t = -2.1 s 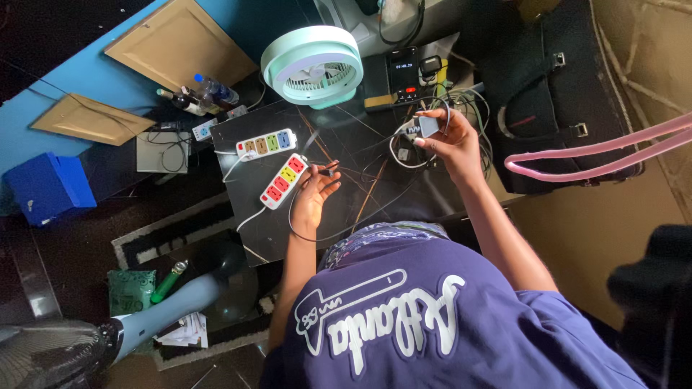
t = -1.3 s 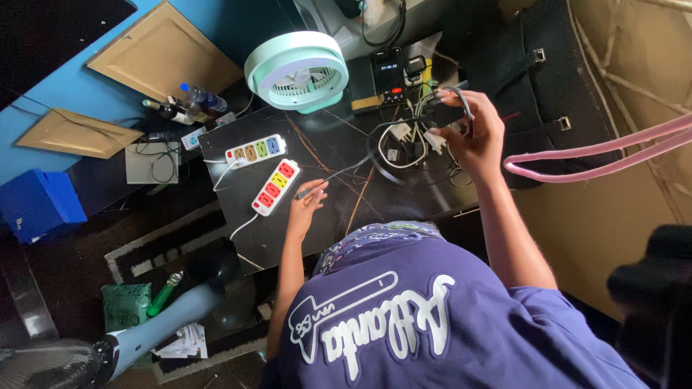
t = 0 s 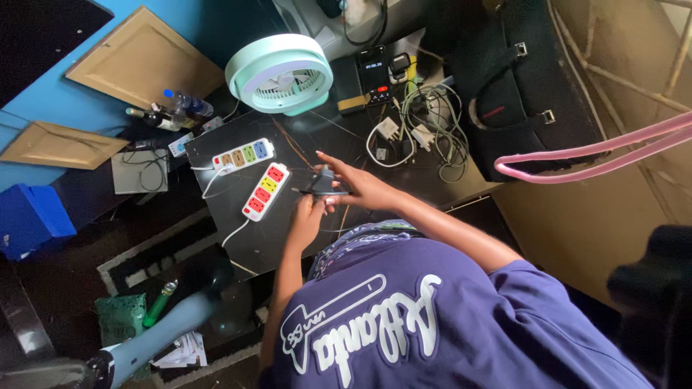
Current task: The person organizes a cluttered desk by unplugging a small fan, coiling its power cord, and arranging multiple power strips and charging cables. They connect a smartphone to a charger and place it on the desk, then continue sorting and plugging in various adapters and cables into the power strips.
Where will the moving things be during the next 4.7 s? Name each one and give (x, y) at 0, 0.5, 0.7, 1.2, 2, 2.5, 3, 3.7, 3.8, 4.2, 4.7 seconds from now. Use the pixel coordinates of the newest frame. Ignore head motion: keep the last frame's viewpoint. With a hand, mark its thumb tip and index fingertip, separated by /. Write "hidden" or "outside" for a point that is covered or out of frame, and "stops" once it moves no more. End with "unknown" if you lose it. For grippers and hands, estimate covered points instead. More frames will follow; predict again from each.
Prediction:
black charger with thin dark cable: (322, 182) (303, 171) (296, 164) (289, 132) (311, 139) (314, 154) (321, 157) (327, 161) (311, 147) stops
left hand: (324, 198)/(330, 194) (316, 183)/(327, 165) (314, 178)/(316, 154) (302, 147)/(308, 142) (310, 147)/(296, 141) (316, 163)/(311, 165) (325, 168)/(315, 165) (315, 162)/(311, 153) (315, 158)/(308, 144) (272, 212)/(253, 152) (338, 265)/(331, 221)
right hand: (326, 204)/(316, 148) (348, 178)/(336, 166) (341, 186)/(333, 165) (350, 199)/(349, 194) (368, 209)/(370, 195) (366, 173)/(364, 162) (334, 168)/(334, 147) (367, 169)/(365, 147) (369, 168)/(365, 150) (376, 160)/(371, 147) (377, 164)/(380, 148)

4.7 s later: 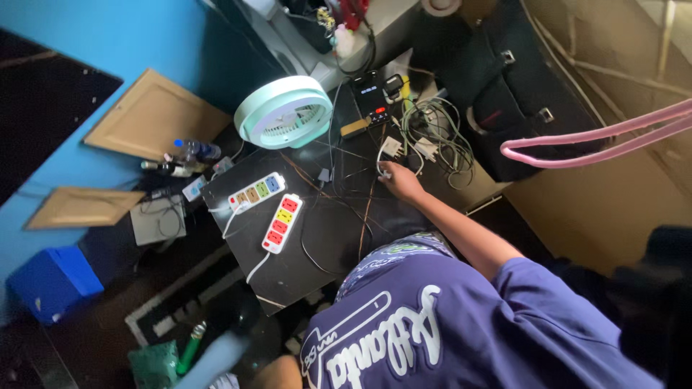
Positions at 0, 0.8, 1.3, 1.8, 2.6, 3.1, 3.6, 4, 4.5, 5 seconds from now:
black charger with thin dark cable: (324, 175) (324, 175) (324, 175) (324, 175) (324, 175) (324, 175) (324, 175) (324, 175) (284, 163) (266, 165)
small mint-green fan: (284, 112) (284, 112) (284, 112) (258, 123) (246, 218) (241, 250) (227, 298) (228, 288) (247, 276) (248, 267)
left hand: (361, 287)/(347, 245) (302, 287)/(287, 269) (242, 113)/(206, 77) (230, 101)/(232, 100) (157, 236)/(155, 241) (169, 285)/(164, 292) (186, 317)/(187, 318) (200, 308)/(197, 308) (221, 297)/(219, 297) (231, 282)/(232, 277)
right hand: (380, 179)/(380, 163) (378, 176)/(382, 163) (382, 183)/(385, 171) (391, 184)/(389, 175) (321, 160)/(310, 182) (311, 184)/(313, 202) (368, 229)/(342, 229) (347, 196)/(347, 192) (346, 120)/(341, 118) (332, 105)/(326, 98)

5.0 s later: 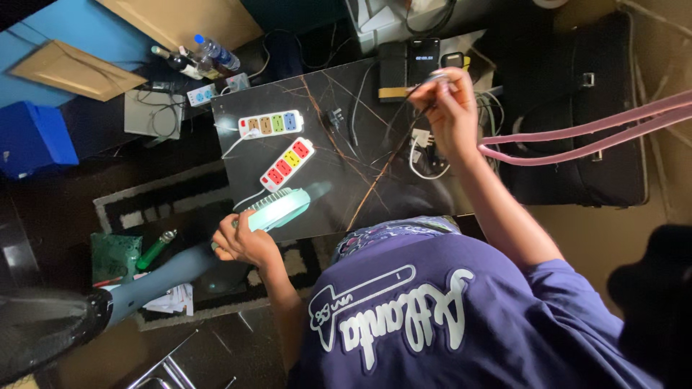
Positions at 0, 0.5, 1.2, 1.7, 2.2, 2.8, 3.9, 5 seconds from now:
white charger with white cable: (421, 138) (420, 140) (419, 143) (438, 111) (429, 124) (384, 165) (118, 196) (375, 202)
left hand: (250, 219)/(253, 215) (253, 217)/(258, 207) (253, 223)/(251, 202) (293, 217)/(280, 178) (434, 174)/(402, 113) (391, 158)/(409, 157) (87, 219)/(37, 209) (382, 184)/(387, 168)
right hand: (441, 84)/(438, 74) (389, 119)/(386, 83) (414, 174)/(416, 166) (465, 131)/(455, 123) (465, 115)/(457, 112) (461, 115)/(456, 105) (517, 69)/(520, 72) (399, 164)/(393, 152)

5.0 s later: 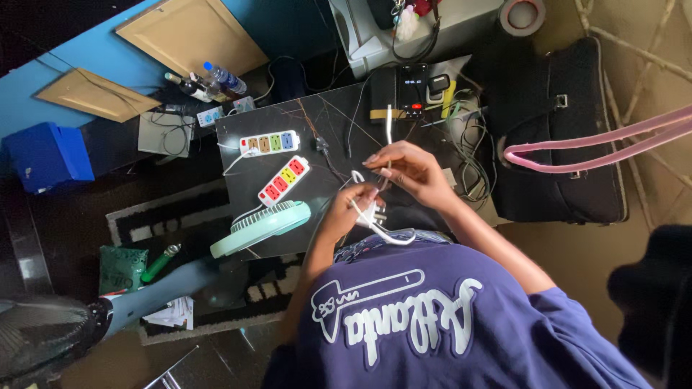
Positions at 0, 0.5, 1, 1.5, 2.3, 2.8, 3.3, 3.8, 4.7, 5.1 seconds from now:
white charger with white cable: (367, 212) (346, 181) (328, 182) (330, 200) (281, 137) (257, 169) (264, 172) (260, 173) (259, 154) (244, 135)
left hand: (372, 192)/(377, 178) (349, 182)/(338, 158) (302, 181)/(332, 166) (301, 196)/(339, 189) (256, 158)/(258, 155) (238, 142)/(260, 135) (251, 156)/(263, 126) (240, 153)/(252, 127) (241, 135)/(244, 107) (224, 117)/(231, 83)
right hand: (385, 171)/(379, 160) (388, 165)/(382, 155) (408, 142)/(409, 128) (343, 199)/(345, 183) (297, 133)/(309, 141) (260, 177)/(274, 161) (274, 175)/(276, 162) (274, 170)/(276, 157) (261, 158)/(256, 146) (251, 132)/(246, 124)

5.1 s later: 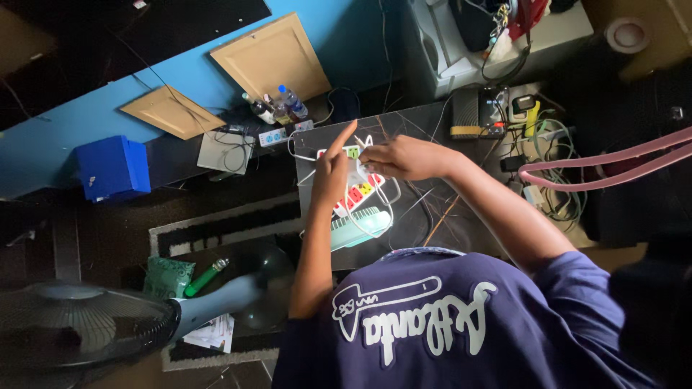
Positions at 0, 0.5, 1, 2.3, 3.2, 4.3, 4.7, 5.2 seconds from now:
white charger with white cable: (358, 172) (357, 167) (345, 157) (361, 151) (371, 166) (214, 174) (211, 152) (314, 115)
left hand: (340, 153)/(352, 123) (345, 153)/(349, 132) (362, 157)/(343, 137) (355, 149)/(353, 139) (380, 182)/(372, 150) (193, 160)/(208, 159) (219, 128)/(221, 128) (309, 112)/(313, 98)
right hand: (371, 170)/(363, 162) (374, 165)/(362, 156) (385, 132)/(393, 125) (370, 159)/(376, 148) (378, 164)/(369, 152) (586, 103)/(586, 88) (581, 93)/(596, 85) (390, 95)/(356, 54)

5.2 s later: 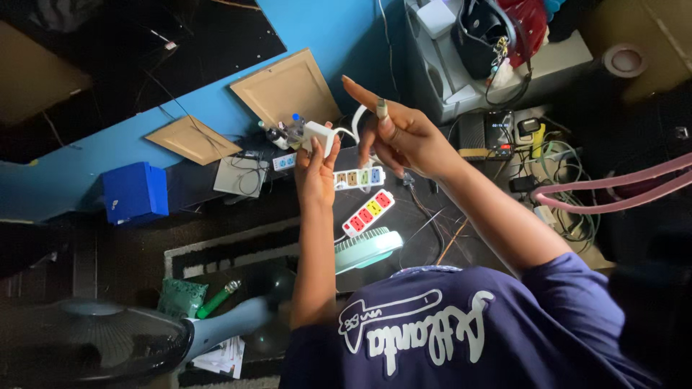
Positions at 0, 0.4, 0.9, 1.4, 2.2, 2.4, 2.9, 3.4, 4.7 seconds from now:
small mint-green fan: (362, 251) (362, 251) (362, 251) (362, 251) (358, 255) (359, 257) (353, 262) (349, 259) (350, 265)
white charger with white cable: (318, 138) (309, 143) (325, 101) (316, 143) (366, 190) (366, 209) (370, 220) (371, 224) (371, 212)
left hand: (314, 138)/(317, 126) (313, 155)/(291, 128) (322, 120)/(296, 81) (307, 145)/(309, 130) (359, 290)/(338, 257) (348, 291)/(346, 265) (342, 300)/(339, 272) (344, 295)/(339, 269) (349, 299)/(343, 275)
right hand: (383, 116)/(353, 83) (378, 152)/(325, 111) (402, 112)/(366, 52) (339, 148)/(333, 100) (369, 204)/(355, 180) (370, 224)/(356, 205) (366, 231)/(370, 212) (365, 235)/(376, 215) (366, 222)/(368, 200)

